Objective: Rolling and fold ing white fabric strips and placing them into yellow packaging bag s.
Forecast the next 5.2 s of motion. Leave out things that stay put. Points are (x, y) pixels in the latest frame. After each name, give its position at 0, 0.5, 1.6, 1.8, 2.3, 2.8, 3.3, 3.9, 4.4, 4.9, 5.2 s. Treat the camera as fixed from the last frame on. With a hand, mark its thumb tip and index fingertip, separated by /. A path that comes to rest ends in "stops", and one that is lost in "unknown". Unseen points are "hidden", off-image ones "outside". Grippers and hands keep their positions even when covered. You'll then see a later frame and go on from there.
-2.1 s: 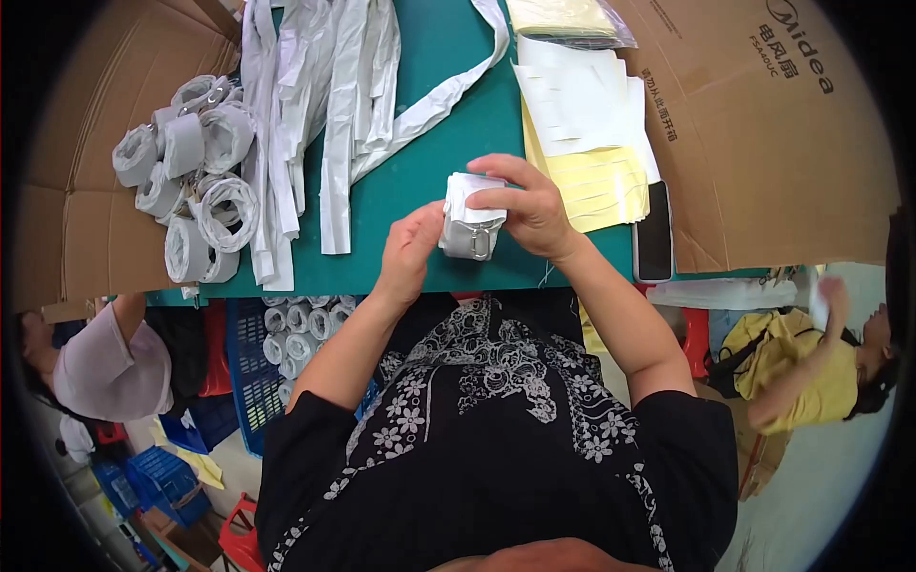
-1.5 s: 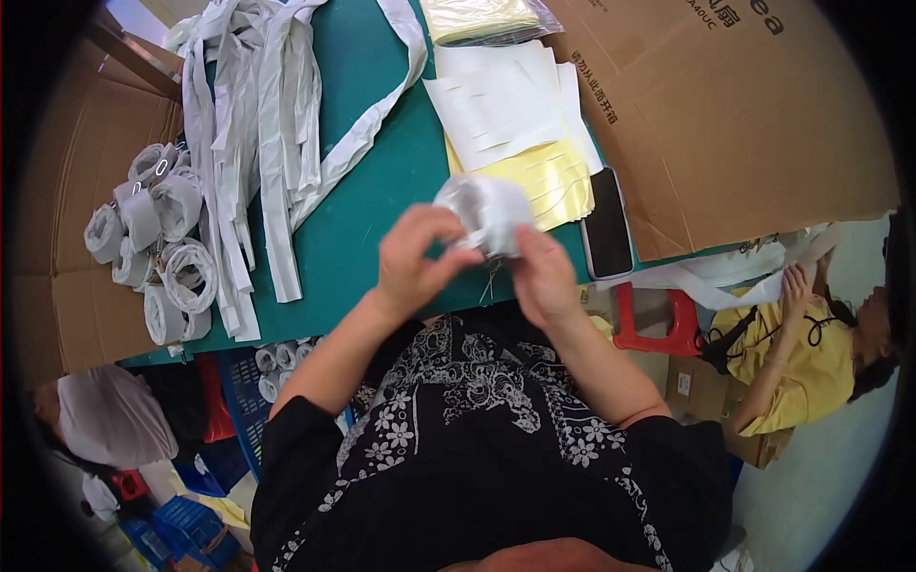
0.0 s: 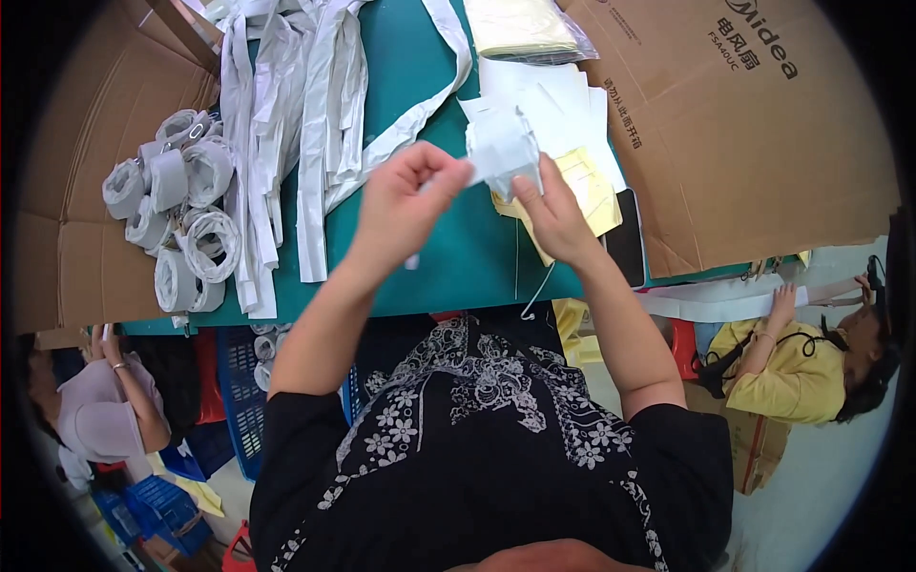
white paper-wrapped strap with metal clasp: (502, 149) (476, 192) (449, 203) (440, 200) (462, 192) (477, 245) (466, 252) (434, 271) (164, 84) (181, 126) (181, 126)
white adhesive strip: (467, 174) (449, 231) (474, 207) (473, 210) (459, 209) (477, 244) (460, 247) hidden hidden hidden hidden
left hand: (459, 167)/(452, 178) (476, 224)/(448, 239) (446, 260)/(456, 195) (439, 258)/(452, 186) (454, 240)/(432, 206) (470, 266)/(475, 242) (448, 269)/(458, 246) (429, 256)/(429, 236) (148, 73)/(148, 66) (319, 90)/(314, 74) (436, 134)/(413, 111)
right hand: (520, 179)/(521, 152) (487, 228)/(490, 206) (462, 269)/(468, 230) (454, 263)/(483, 202) (473, 241)/(478, 206) (479, 251)/(473, 234) (468, 229)/(460, 233) (443, 225)/(434, 235) (459, 198)/(450, 197) (426, 106)/(441, 124) (435, 85)/(438, 96)

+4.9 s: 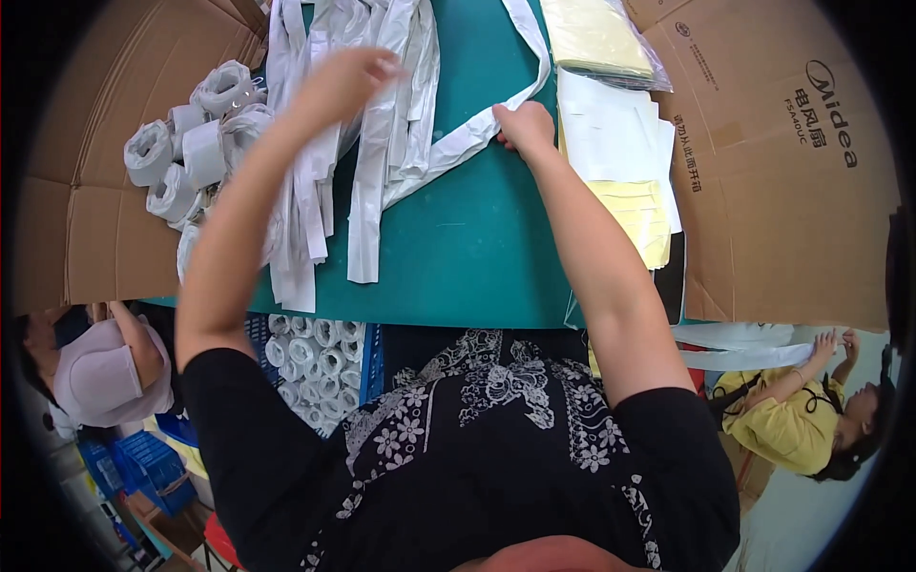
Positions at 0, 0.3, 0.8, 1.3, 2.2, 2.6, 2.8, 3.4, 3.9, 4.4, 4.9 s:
white paper-wrapped strap with metal clasp: (504, 112) (512, 97) (522, 143) (505, 185) (497, 165) (495, 177) (503, 193) (491, 256) (498, 264) (525, 284) (508, 264)
left hand: (383, 76)/(376, 56) (505, 144)/(481, 113) (511, 172)/(516, 170) (486, 266)/(513, 256) (489, 275)/(504, 268) (478, 288)/(503, 280) (486, 292)/(505, 281) (482, 243)/(492, 242) (468, 229)/(488, 240) (493, 302)/(505, 288) (488, 235)/(497, 245)
right hand: (491, 109)/(503, 129) (508, 90)/(506, 101) (517, 120)/(514, 125) (496, 153)/(489, 155) (483, 175)/(478, 180) (499, 160)/(487, 170) (492, 182)/(489, 186) (501, 221)/(486, 209) (500, 248)/(498, 258) (519, 266)/(500, 250) (514, 247)/(504, 254)

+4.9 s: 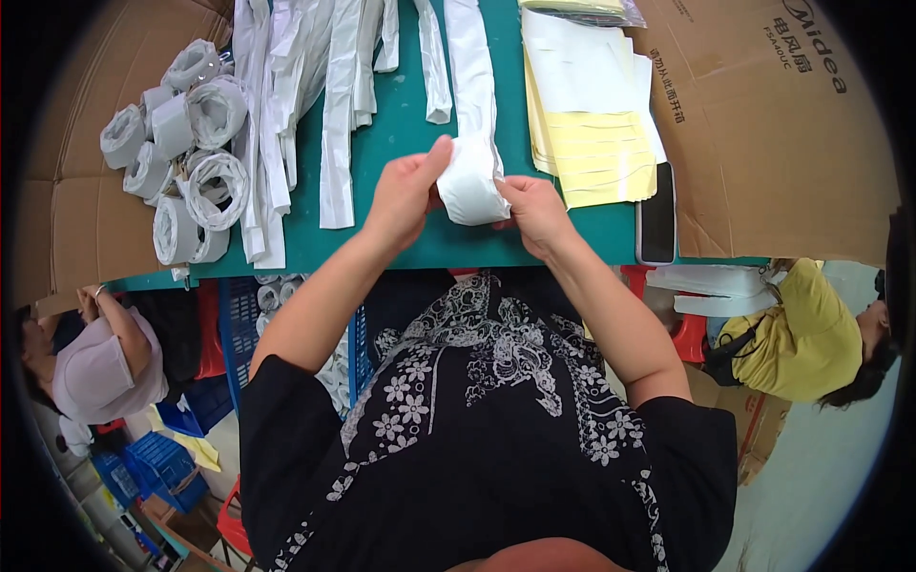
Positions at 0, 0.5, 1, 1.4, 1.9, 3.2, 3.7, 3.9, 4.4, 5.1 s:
white paper-wrapped strap with metal clasp: (472, 183) (479, 197) (497, 170) (489, 200) (485, 201) (676, 110) (653, 111) (655, 113) (627, 93) (507, 109)
white adhesive strip: hidden hidden hidden hidden hidden (595, 107) (596, 103) (601, 95) (365, 51) (473, 150)
left hand: (452, 159)/(466, 175) (481, 247)/(477, 226) (492, 212)/(481, 182) (497, 252)/(499, 230) (489, 220)/(487, 215) (589, 107)/(569, 94) (584, 103)/(576, 102) (586, 100)/(578, 98) (365, 18)/(369, 21) (496, 142)/(465, 148)
right hand: (487, 179)/(479, 189) (489, 193)/(469, 152) (489, 175)/(473, 168) (503, 188)/(475, 138) (498, 182)/(486, 143) (683, 136)/(673, 113) (663, 136)/(656, 117) (662, 136)/(657, 118) (628, 108)/(620, 93) (511, 145)/(517, 119)

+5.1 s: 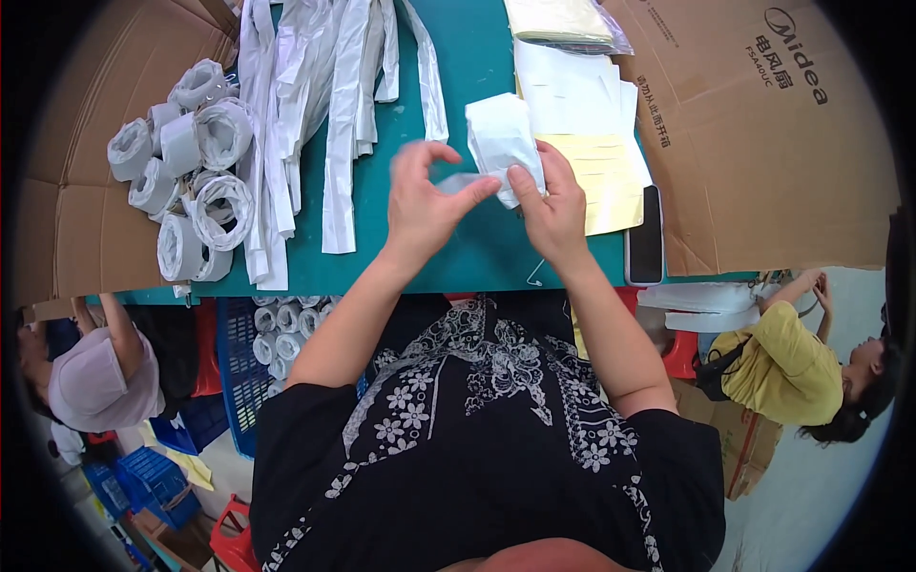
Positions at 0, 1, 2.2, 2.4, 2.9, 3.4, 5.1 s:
white paper-wrapped strap with metal clasp: (504, 143) (456, 154) (485, 238) (466, 237) (456, 248) (228, 43) (165, 102)
white paper-wrapped strap with tan end: (426, 57) (426, 57) (426, 57) (426, 57) (426, 57) (426, 57) (447, 191)
white adhesive strip: (472, 182) (484, 172) (484, 234) (474, 229) hidden hidden hidden
left hand: (493, 174)/(465, 180) (465, 215)/(465, 158) (469, 249)/(493, 237) (463, 254)/(480, 233) (451, 240)/(455, 225) (186, 43)/(186, 39) (442, 208)/(452, 207)
right hand: (507, 177)/(514, 153) (477, 213)/(505, 136) (491, 233)/(462, 209) (482, 201)/(461, 202) (465, 207)/(447, 214) (483, 128)/(470, 123) (455, 156)/(442, 158)

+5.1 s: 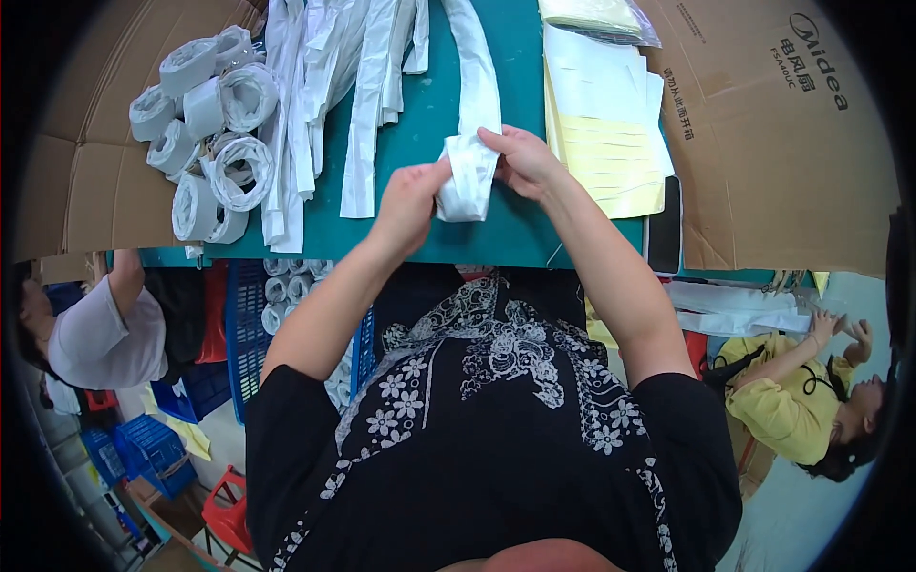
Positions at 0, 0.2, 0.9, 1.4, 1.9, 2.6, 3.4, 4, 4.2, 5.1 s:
white paper-wrapped strap with tan end: (468, 164) (467, 190) (495, 145) (471, 189) (478, 179) (471, 212) (507, 183) (495, 204) (493, 203) (551, 178)
left hand: (463, 178)/(473, 179) (461, 168)/(474, 179) (481, 186)/(475, 146) (469, 167)/(477, 179) (432, 162)/(467, 170) (477, 202)/(481, 213) (495, 252)/(488, 179) (487, 244)/(477, 219) (485, 223)/(483, 216) (545, 184)/(549, 186)
right hand: (478, 130)/(465, 132) (480, 162)/(468, 155) (500, 154)/(483, 161) (493, 161)/(474, 140) (493, 166)/(484, 157) (478, 192)/(469, 157) (505, 162)/(478, 155) (493, 194)/(493, 136) (501, 186)/(506, 158) (558, 219)/(575, 186)

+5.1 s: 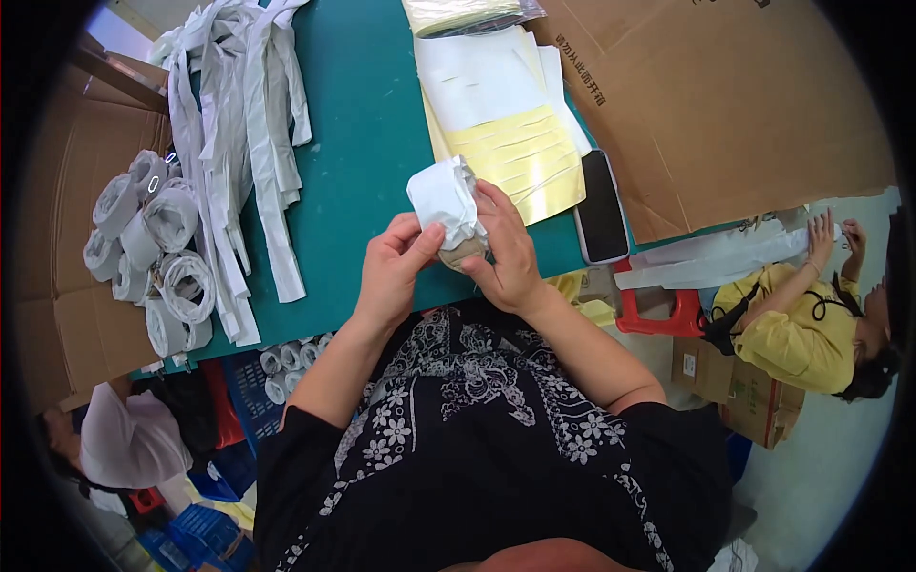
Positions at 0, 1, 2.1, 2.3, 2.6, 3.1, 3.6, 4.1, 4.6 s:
white paper-wrapped strap with tan end: (448, 209) (568, 110) (469, 118) (443, 133) (423, 153) (425, 137) (375, 187) (411, 162) (436, 200)
white adhesive strip: (495, 113) (507, 116) (439, 138) (430, 170) (399, 188) (409, 166) (398, 219) (433, 159) (447, 171)
left hand: (434, 223)/(445, 219) (498, 114)/(493, 113) (427, 137)/(419, 151) (433, 172)/(410, 187) (409, 192)/(387, 203) (411, 180)/(393, 158) (402, 256)/(402, 177) (416, 208)/(405, 162) (443, 196)/(440, 183)
right hand: (457, 255)/(468, 213) (595, 129)/(583, 114) (480, 146)/(479, 129) (450, 178)/(459, 146) (436, 183)/(434, 162) (427, 171)/(429, 150) (408, 246)/(398, 198) (432, 209)/(435, 187) (456, 222)/(457, 203)

